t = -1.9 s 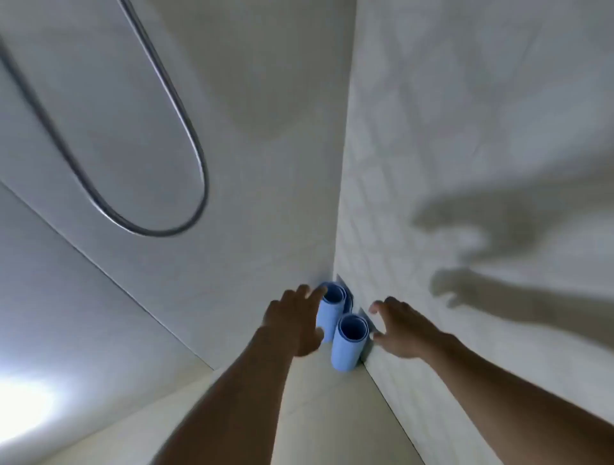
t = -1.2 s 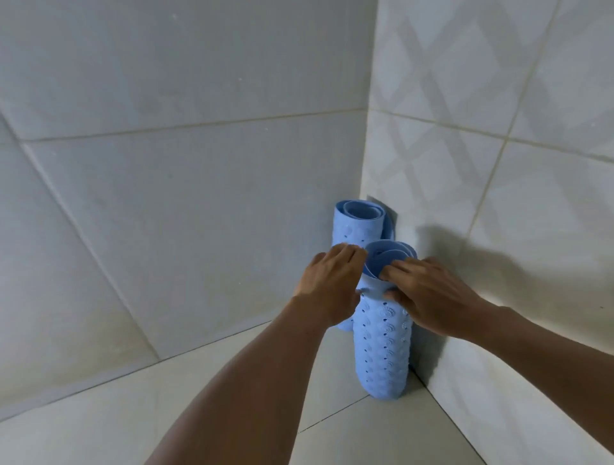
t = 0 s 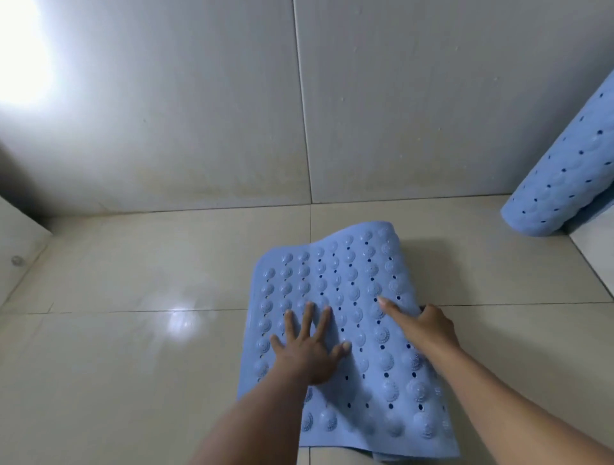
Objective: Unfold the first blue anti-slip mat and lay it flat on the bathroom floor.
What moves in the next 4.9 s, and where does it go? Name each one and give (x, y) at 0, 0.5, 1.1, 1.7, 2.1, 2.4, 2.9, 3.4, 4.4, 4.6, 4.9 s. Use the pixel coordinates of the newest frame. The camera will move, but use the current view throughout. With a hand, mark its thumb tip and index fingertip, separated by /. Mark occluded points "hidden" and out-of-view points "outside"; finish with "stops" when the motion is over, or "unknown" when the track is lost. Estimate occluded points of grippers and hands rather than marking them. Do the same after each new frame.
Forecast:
blue anti-slip mat: (345, 336) (336, 345) (351, 347) (365, 350) (367, 345) (366, 334) stops
left hand: (349, 342)/(328, 306) (321, 348)/(303, 306) (350, 373)/(329, 323) (343, 375)/(318, 326) (346, 375)/(319, 325) (344, 370)/(316, 321) (366, 320)/(344, 282) (400, 289)/(382, 262) (359, 305)/(344, 273) (288, 291)/(275, 262) (275, 286)/(266, 261)
right hand: (377, 300)/(401, 318) (392, 299)/(402, 315) (424, 297)/(457, 303) (476, 298)/(514, 285) (424, 363)/(446, 329) (425, 364)/(446, 330) (444, 305)/(452, 279) (432, 281)/(437, 263) (409, 297)/(414, 274) (328, 289)/(330, 267) (299, 286)/(303, 264)

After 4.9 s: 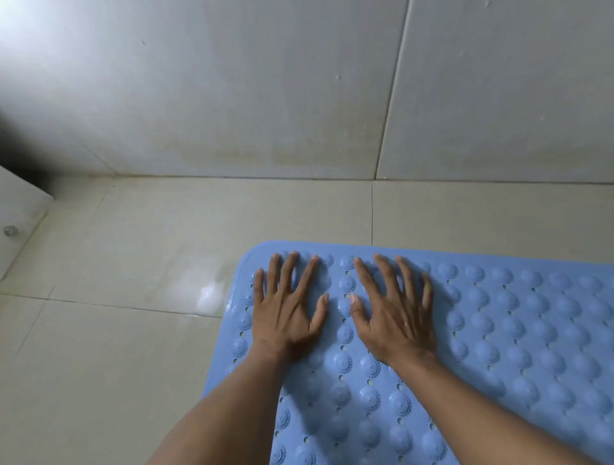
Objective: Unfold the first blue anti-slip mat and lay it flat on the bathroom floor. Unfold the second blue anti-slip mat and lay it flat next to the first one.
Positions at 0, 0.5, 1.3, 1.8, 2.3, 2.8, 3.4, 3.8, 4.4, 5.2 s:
left hand: (323, 297)/(312, 260) (326, 297)/(320, 259) (566, 413)/(537, 350) (590, 400)/(565, 339) (594, 397)/(568, 336) outside/(342, 401) (302, 450)/(285, 388) (306, 444)/(287, 383) outside/(351, 451) outside
right hand: (356, 300)/(362, 267) (356, 299)/(353, 268) outside outside outside outside/(426, 414) (341, 437)/(347, 392) (341, 435)/(346, 393) outside outside

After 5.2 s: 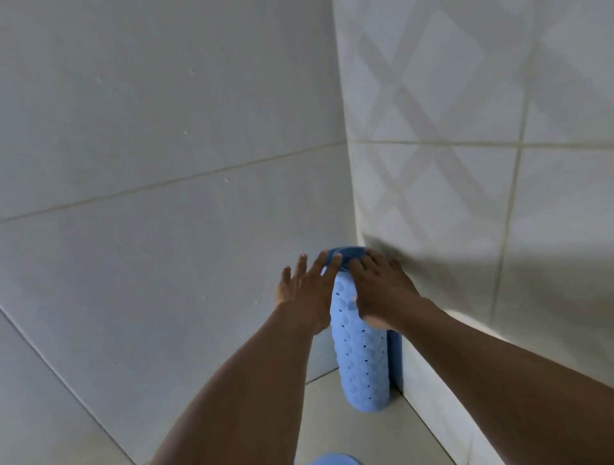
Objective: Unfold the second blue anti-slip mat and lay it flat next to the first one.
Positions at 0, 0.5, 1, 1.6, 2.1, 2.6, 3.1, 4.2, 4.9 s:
blue anti-slip mat: (363, 340) (329, 396) outside outside outside hidden hidden hidden hidden
left hand: (323, 307)/(333, 250) (308, 358)/(298, 321) outside outside outside unknown
right hand: (353, 298)/(350, 263) (340, 359)/(331, 341) outside outside outside unknown

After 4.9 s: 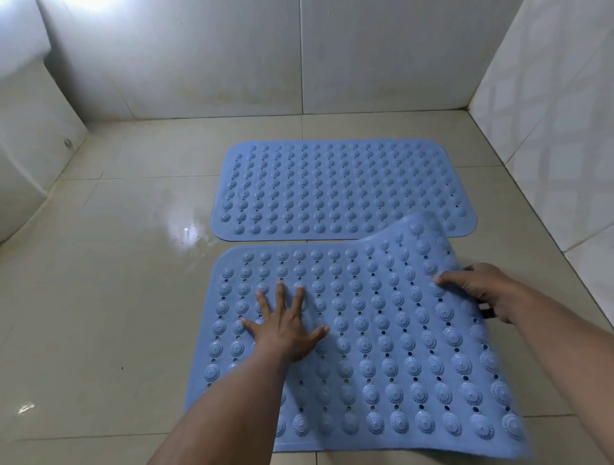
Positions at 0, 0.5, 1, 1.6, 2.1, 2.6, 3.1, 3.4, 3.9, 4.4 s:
blue anti-slip mat: (355, 340) (365, 340) (371, 336) (367, 337) (365, 325) stops
left hand: (330, 327)/(301, 285) (337, 330)/(302, 283) (336, 327)/(301, 281) (334, 325)/(299, 283) (327, 323)/(296, 282) (340, 301)/(316, 264) (414, 275)/(398, 249) (411, 281)/(395, 258) (415, 275)/(402, 247) (276, 281)/(263, 252)
right hand: (429, 284)/(448, 286) (445, 308)/(501, 303) (500, 313)/(550, 307) (446, 318)/(464, 303) (394, 310)/(414, 288) (414, 287)/(426, 267) (436, 272)/(439, 249) (436, 273)/(437, 251) (437, 271)/(436, 251) (322, 282)/(323, 260)

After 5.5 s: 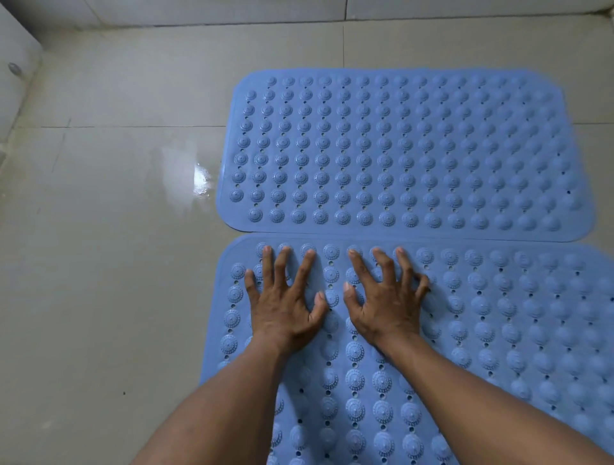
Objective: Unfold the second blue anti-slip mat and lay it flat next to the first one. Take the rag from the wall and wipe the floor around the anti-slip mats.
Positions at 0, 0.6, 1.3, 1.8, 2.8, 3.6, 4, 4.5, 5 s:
left hand: (319, 291)/(307, 250) (462, 413)/(443, 359) (520, 424)/(499, 368) (536, 429)/(510, 368) (292, 395)/(276, 349) (297, 399)/(274, 345) (316, 404)/(299, 356) unknown
right hand: (350, 288)/(356, 255) (510, 413)/(518, 368) (570, 403)/(575, 366) (576, 403)/(574, 364) (333, 392)/(338, 353) (331, 409)/(338, 358) (410, 388)/(396, 349) unknown

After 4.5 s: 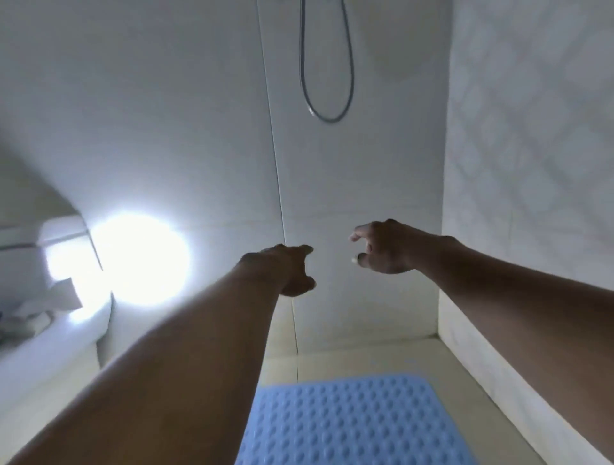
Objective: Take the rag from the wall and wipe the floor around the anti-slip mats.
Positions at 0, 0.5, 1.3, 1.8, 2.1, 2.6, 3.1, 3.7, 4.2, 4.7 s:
left hand: (315, 280)/(310, 243) (316, 211)/(309, 177) (307, 206)/(301, 177) outside outside outside unknown
right hand: (353, 258)/(350, 238) (362, 196)/(358, 176) (363, 187)/(356, 179) outside outside outside unknown

